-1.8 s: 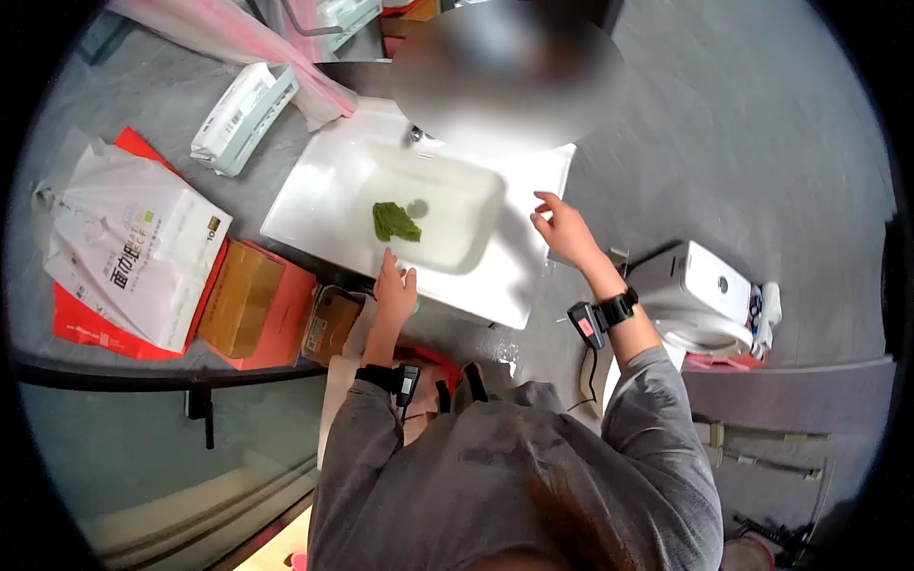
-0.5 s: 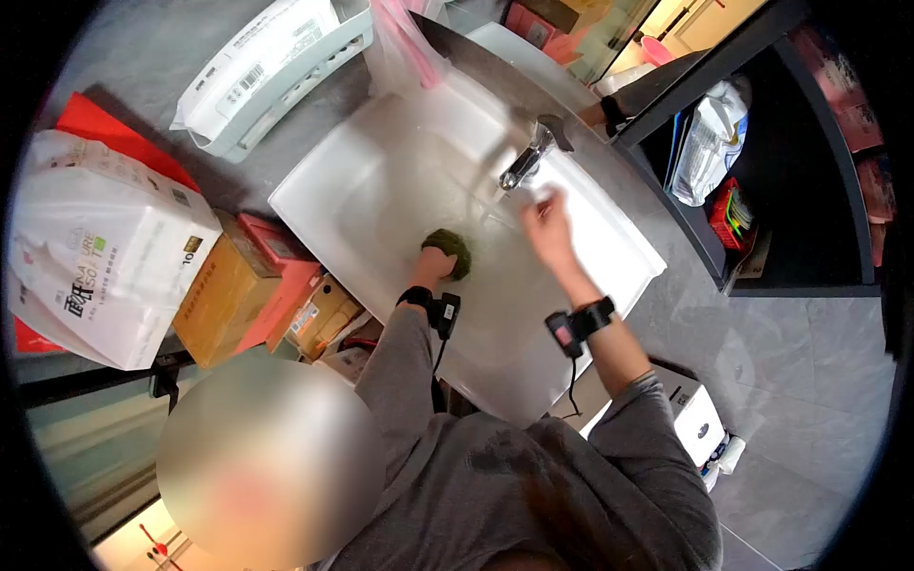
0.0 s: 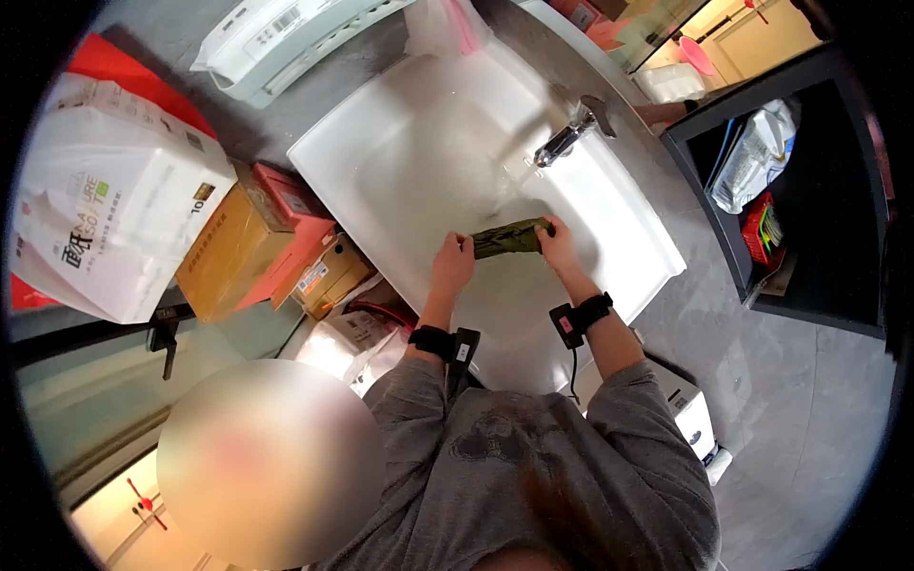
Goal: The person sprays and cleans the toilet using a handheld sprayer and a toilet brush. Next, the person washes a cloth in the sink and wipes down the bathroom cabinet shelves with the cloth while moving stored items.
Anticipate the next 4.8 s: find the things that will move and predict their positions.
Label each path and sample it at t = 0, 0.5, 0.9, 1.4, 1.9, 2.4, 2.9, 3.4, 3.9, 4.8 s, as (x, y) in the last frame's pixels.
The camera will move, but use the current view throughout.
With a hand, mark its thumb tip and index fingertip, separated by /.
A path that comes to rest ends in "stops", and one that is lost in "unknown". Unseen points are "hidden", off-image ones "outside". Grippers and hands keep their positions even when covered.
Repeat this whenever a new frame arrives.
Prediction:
green cloth: (508, 238) (471, 229) (491, 244) (498, 242) (467, 224) (506, 227) (472, 203) (492, 231) (501, 238) (504, 246)
left hand: (472, 235)/(461, 239) (497, 224)/(467, 222) (474, 212)/(477, 211) (486, 231)/(464, 218) (464, 206)/(458, 212) (489, 213)/(480, 217) (482, 212)/(463, 216) (475, 202)/(491, 207) (481, 237)/(459, 223) (504, 257)/(495, 215)
right hand: (531, 227)/(537, 220) (484, 226)/(496, 216) (484, 242)/(484, 242) (521, 215)/(530, 213) (485, 228)/(486, 232) (529, 222)/(535, 217) (478, 227)/(486, 206) (486, 240)/(491, 241) (519, 231)/(530, 215) (510, 248)/(512, 223)

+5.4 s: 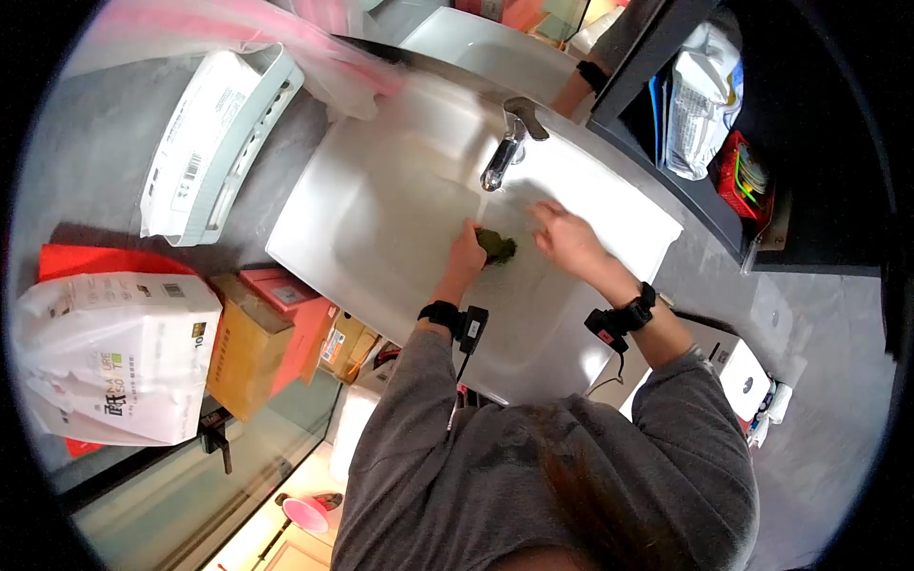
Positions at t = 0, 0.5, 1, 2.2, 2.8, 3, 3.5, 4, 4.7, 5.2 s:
green cloth: (496, 247) (476, 267) (534, 306) (504, 282) (511, 304) (517, 290) (507, 258) (477, 296) (478, 489) (468, 495)
left hand: (478, 245)/(478, 221) (476, 284)/(474, 241) (550, 310)/(542, 290) (472, 266)/(494, 259) (512, 257)/(513, 271) (531, 278)/(527, 290) (517, 249)/(505, 250) (474, 270)/(465, 272) (426, 525)/(440, 504) (411, 504)/(400, 484)
right hand: (544, 236)/(533, 210) (530, 187)/(532, 154) (530, 286)/(509, 257) (498, 267)/(512, 261) (502, 351)/(518, 344) (502, 358)/(513, 350) (487, 330)/(488, 322) (495, 350)/(496, 344) (528, 434)/(512, 476) (485, 479)/(468, 467)

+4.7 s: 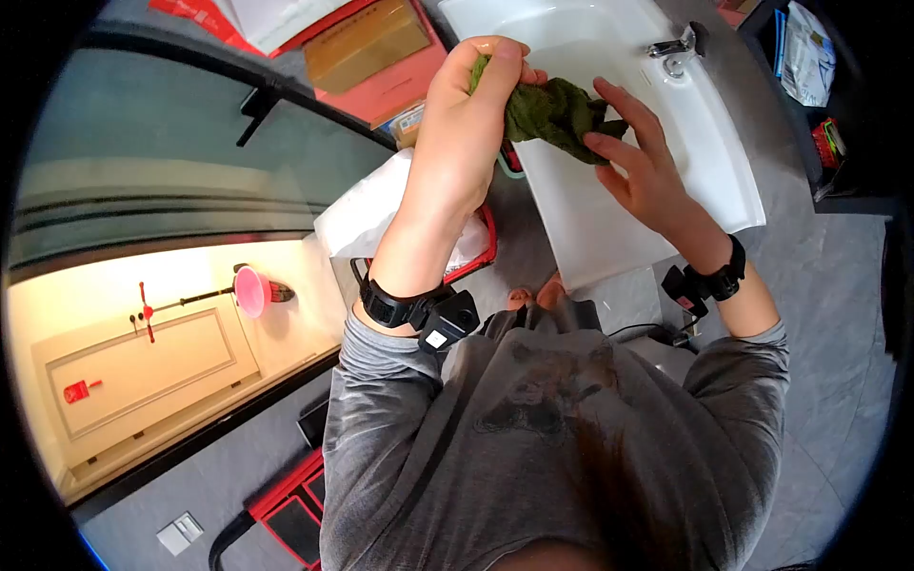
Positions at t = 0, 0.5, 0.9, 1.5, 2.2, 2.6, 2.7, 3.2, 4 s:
green cloth: (550, 113) (489, 199) (606, 244) (685, 329) (871, 210) hidden hidden hidden hidden
left hand: (508, 44)/(528, 56) (443, 135)/(439, 133) (573, 253)/(582, 196) (721, 286)/(690, 277) (866, 204)/(863, 184) unknown
right hand: (601, 158)/(586, 133) (525, 182)/(523, 152) (641, 243)/(627, 215) (696, 329)/(693, 317) unknown

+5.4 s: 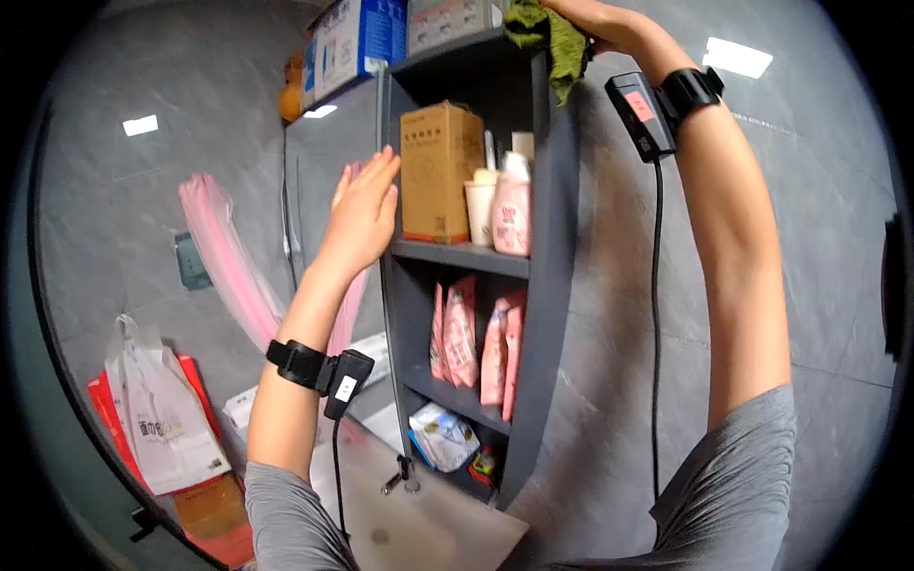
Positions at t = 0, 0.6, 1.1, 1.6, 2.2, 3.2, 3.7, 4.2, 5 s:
green cloth: (551, 36) (539, 345) (518, 515) (457, 499) (479, 514) (474, 512) (449, 481) (431, 457) (464, 484)
white and blue pouch: (443, 437) (443, 437) (443, 437) (443, 437) (443, 437) (443, 429) (421, 426) (379, 433) (409, 435)
left hand: (389, 185)/(394, 156) (419, 386)/(414, 346) (438, 488)/(433, 466) (434, 455)/(437, 445) (471, 490)/(470, 488) (428, 444)/(411, 435) (420, 431)/(406, 416) (373, 447)/(359, 428) (402, 442)/(390, 425)
right hand: outside/(525, 27) (539, 355)/(542, 322) (527, 514)/(530, 496) (445, 524)/(453, 493) (478, 539)/(478, 508) (465, 533)/(473, 506) (439, 493)/(448, 470) (427, 440)/(435, 434) (441, 479)/(444, 463)

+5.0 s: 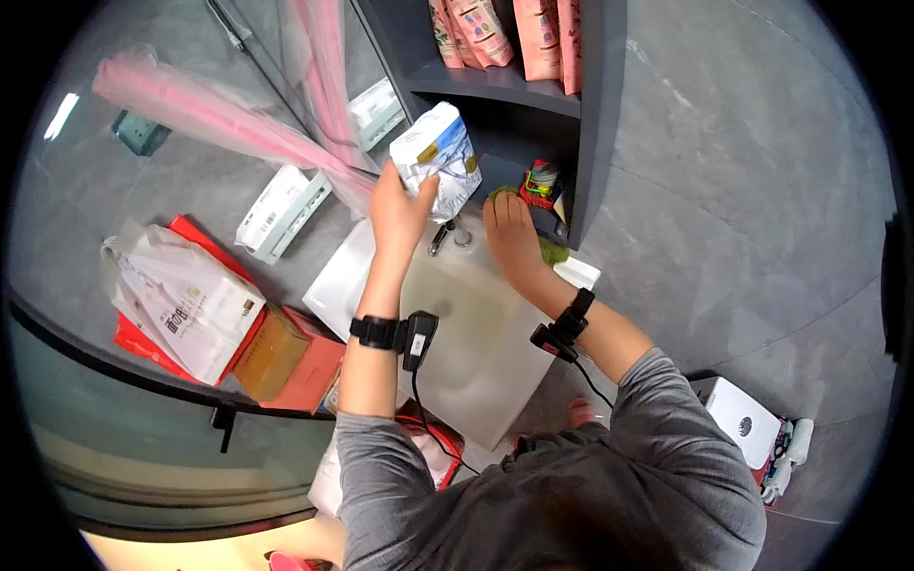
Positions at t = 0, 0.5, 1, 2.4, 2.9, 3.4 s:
green cloth: (523, 221) (523, 218) (431, 116) (476, 126) (482, 130) (523, 145)
white and blue pouch: (437, 160) (475, 146) hidden (440, 152) stops
pair of pink refill pouches: (471, 31) (471, 31) (471, 31) (368, 13) (377, 19) (451, 10)
left hand: (432, 176)/(412, 158) (474, 164)/(434, 158) (432, 166)/(428, 169) (347, 17)/(338, 5) (355, 22)/(350, 10) (434, 8)/outside
right hand: (493, 219)/(493, 196) (524, 235)/(515, 205) (421, 81)/(415, 43) (451, 76)/(470, 60) (456, 98)/(444, 86) (514, 135)/(504, 122)

